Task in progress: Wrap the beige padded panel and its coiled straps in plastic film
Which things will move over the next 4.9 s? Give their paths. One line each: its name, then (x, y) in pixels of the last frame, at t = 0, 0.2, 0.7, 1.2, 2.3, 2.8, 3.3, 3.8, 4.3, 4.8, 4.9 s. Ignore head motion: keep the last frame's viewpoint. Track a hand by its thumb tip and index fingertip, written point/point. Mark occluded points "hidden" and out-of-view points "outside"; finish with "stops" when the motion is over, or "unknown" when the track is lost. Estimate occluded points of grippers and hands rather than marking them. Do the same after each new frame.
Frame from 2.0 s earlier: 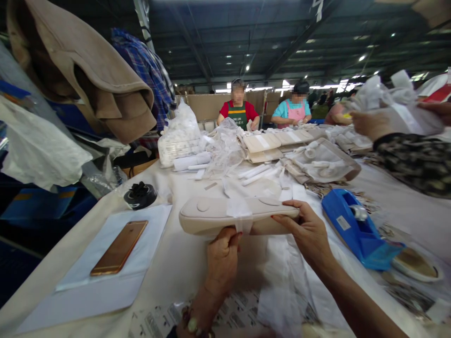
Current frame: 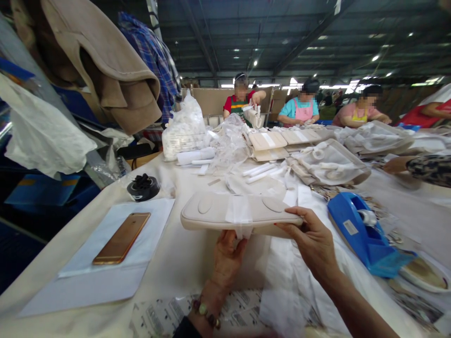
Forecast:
beige padded panel with coiled straps: (240, 210) (239, 212) (240, 215) (239, 222) (236, 233) (237, 234) (236, 236) (234, 244) (235, 255) (238, 263) (237, 263)
left hand: (242, 240)/(241, 240) (238, 240)/(239, 241) (236, 241)/(236, 240) (236, 252)/(240, 257) (229, 266)/(235, 264) (227, 270)/(235, 267) (229, 270)/(232, 267) (225, 263)/(229, 282) (211, 298)/(221, 287) (220, 287)/(224, 285) (221, 288)/(225, 284)
right hand: (278, 221)/(285, 213) (279, 222)/(285, 214) (280, 229)/(286, 218) (280, 241)/(287, 228) (251, 278)/(250, 268) (245, 270)/(243, 273) (245, 275)/(244, 280) (242, 283)/(239, 286) unknown

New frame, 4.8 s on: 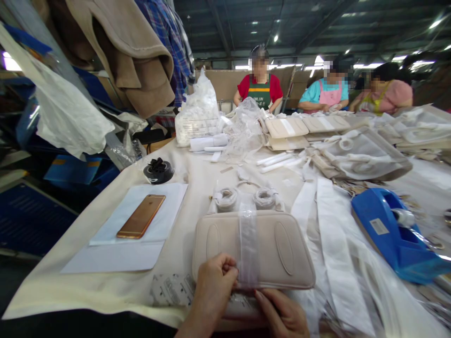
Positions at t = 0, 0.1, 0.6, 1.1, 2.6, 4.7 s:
beige padded panel with coiled straps: (250, 250) (249, 250) (250, 254) (250, 250) (247, 246) (253, 202)
rolled white wrapping strip: hidden hidden hidden hidden (293, 159) (323, 155)
left hand: (232, 271)/(237, 269) (233, 272)/(237, 268) (243, 268)/(241, 272) (221, 253)/(220, 247) (220, 205)/(212, 194) (261, 194)/(261, 188)
right hand: (257, 295)/(250, 297) (256, 296)/(250, 298) (263, 300)/(256, 311) (276, 266)/(266, 254) (271, 234)/(270, 219) (332, 162)/(334, 156)

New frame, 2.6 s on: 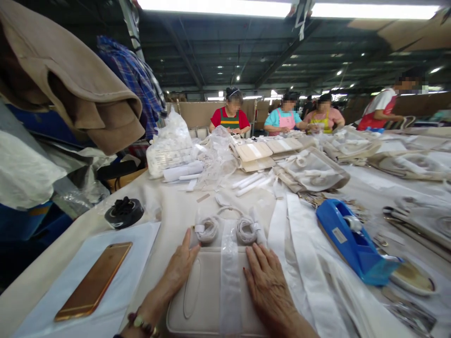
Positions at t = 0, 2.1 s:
beige padded panel with coiled straps: (227, 288) (229, 233)
rolled white wrapping strip: (258, 186) (281, 180)
left hand: (196, 243)/(187, 230) (236, 223)/(235, 216)
right hand: (249, 268)/(247, 250) (288, 187)/(289, 180)

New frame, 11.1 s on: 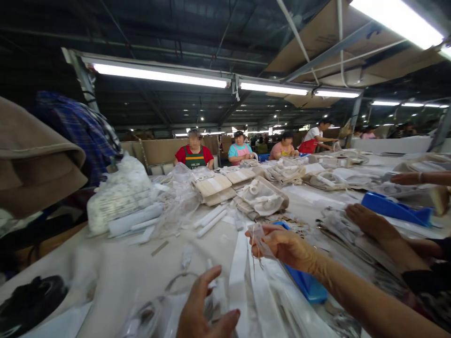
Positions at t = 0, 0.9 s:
small clear plastic sleeve: (259, 241) (257, 332)
right hand: (266, 243)/(250, 236) outside/(242, 318)

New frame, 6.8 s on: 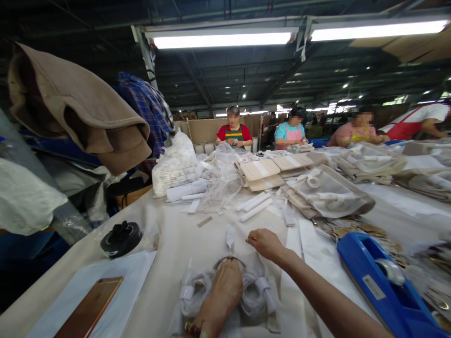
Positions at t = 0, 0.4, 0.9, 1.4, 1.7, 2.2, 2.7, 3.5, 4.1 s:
beige padded panel with coiled straps: (236, 332) (237, 321) (236, 317) (237, 323) (237, 320) (237, 325) (237, 333) (238, 330) (234, 337)
right hand: (248, 240)/(249, 245) (237, 261)/(242, 263) (236, 260)/(243, 263) (237, 260)/(242, 263) (236, 261)/(243, 263) (243, 262)/(244, 263) (235, 256)/(242, 259) (238, 262)/(239, 262) (243, 259)/(244, 261)

